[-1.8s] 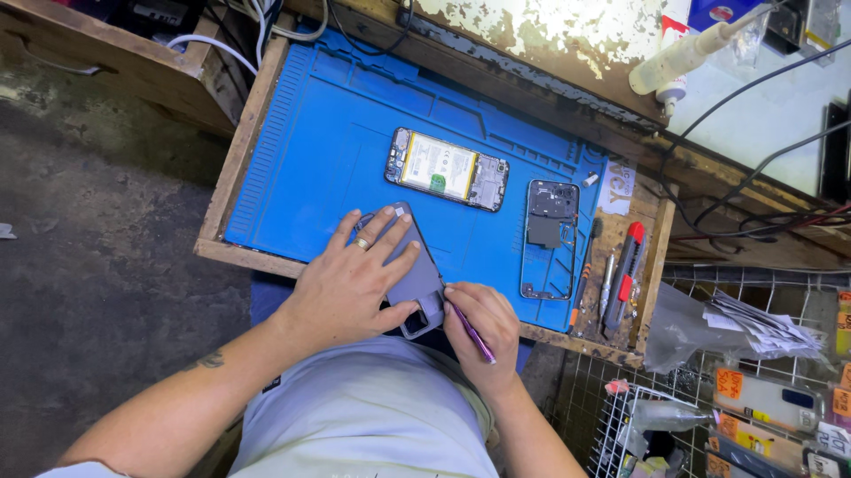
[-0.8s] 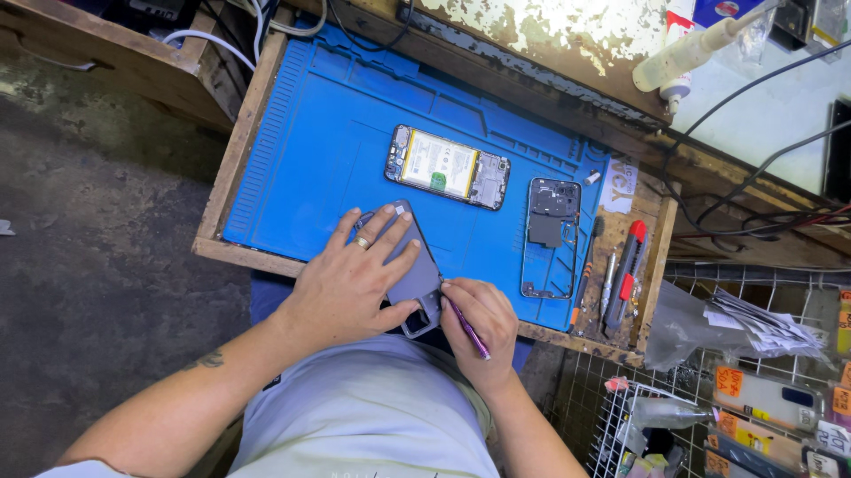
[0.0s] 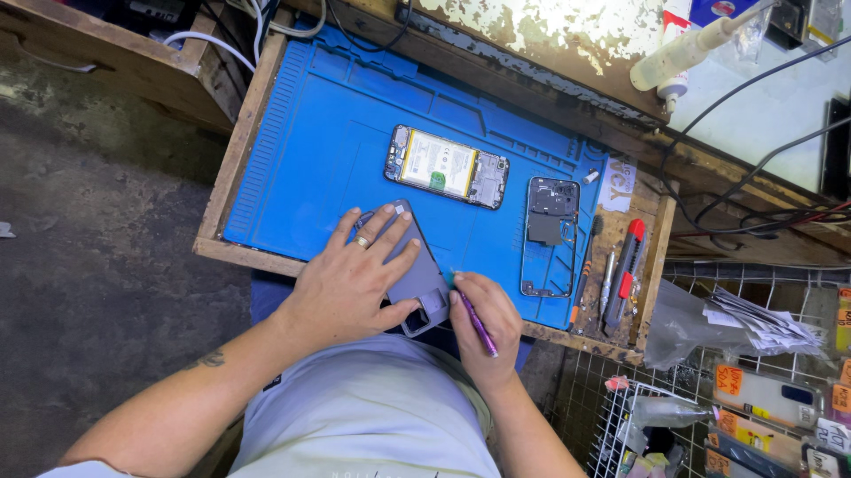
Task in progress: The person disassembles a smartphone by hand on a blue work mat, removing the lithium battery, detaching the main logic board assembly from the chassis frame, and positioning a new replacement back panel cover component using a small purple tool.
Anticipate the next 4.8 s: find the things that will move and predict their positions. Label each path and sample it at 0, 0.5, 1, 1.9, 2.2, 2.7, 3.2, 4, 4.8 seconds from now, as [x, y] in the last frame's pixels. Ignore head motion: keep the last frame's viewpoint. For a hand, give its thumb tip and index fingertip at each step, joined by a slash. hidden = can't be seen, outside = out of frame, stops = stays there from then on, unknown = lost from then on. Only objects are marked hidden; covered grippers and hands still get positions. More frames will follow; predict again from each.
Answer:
purple precision knife: [476, 321] [456, 292] [515, 304] [476, 355] [475, 365] [467, 357] stops
gray phone back cover: [407, 268] [405, 268] [410, 269] [412, 289] stops
left hand: [412, 307]/[410, 241] [413, 307]/[414, 241] [414, 309]/[413, 242] [408, 329]/[421, 264] stops
right hand: [454, 292]/[458, 278] [443, 270]/[443, 254] [488, 289]/[490, 274] [457, 329]/[461, 313] [456, 338]/[458, 322] [452, 327]/[455, 315] stops

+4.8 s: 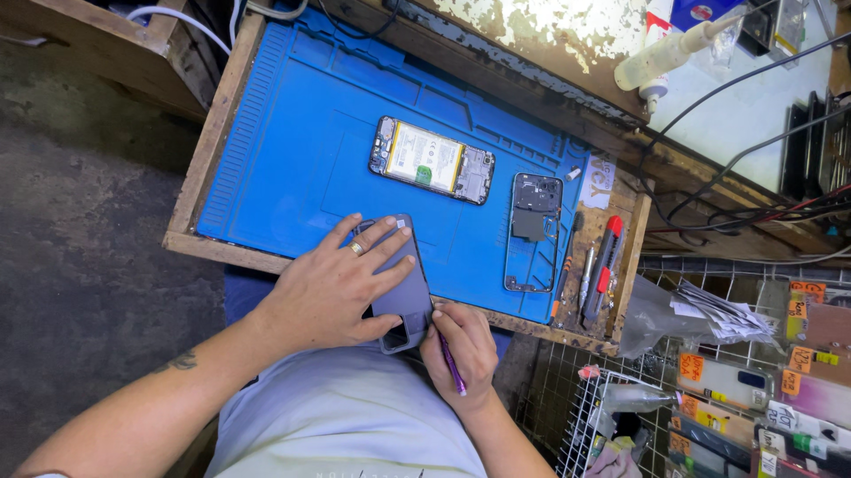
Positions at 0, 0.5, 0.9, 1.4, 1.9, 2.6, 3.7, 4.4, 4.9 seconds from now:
purple precision knife: [447, 357] [450, 356] [482, 342] [474, 325] [466, 345] [469, 339] [453, 340] [449, 350] [441, 351]
right hand: [433, 323]/[436, 311] [434, 320]/[439, 308] [465, 317]/[469, 303] [449, 311]/[450, 295] [445, 346]/[444, 330] [446, 343]/[442, 327] [435, 319]/[440, 306] [433, 327]/[436, 317] [425, 325]/[431, 312]

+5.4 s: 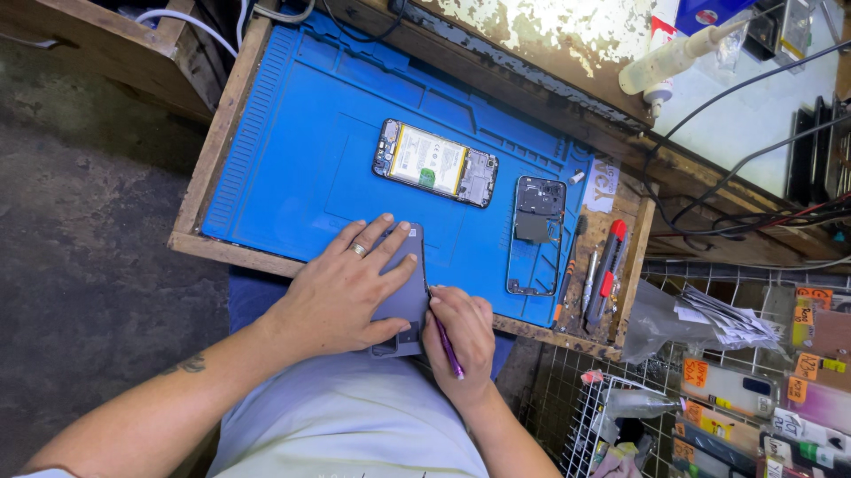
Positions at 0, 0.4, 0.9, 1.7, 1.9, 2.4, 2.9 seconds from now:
purple precision knife: [445, 341] [454, 349] [459, 346] [453, 336] [454, 344] [477, 323] [436, 312]
right hand: [430, 314]/[435, 304] [435, 324]/[440, 313] [440, 318]/[443, 310] [435, 311]/[441, 301] [438, 316]/[442, 308] [452, 300]/[455, 285] [431, 295]/[430, 276]

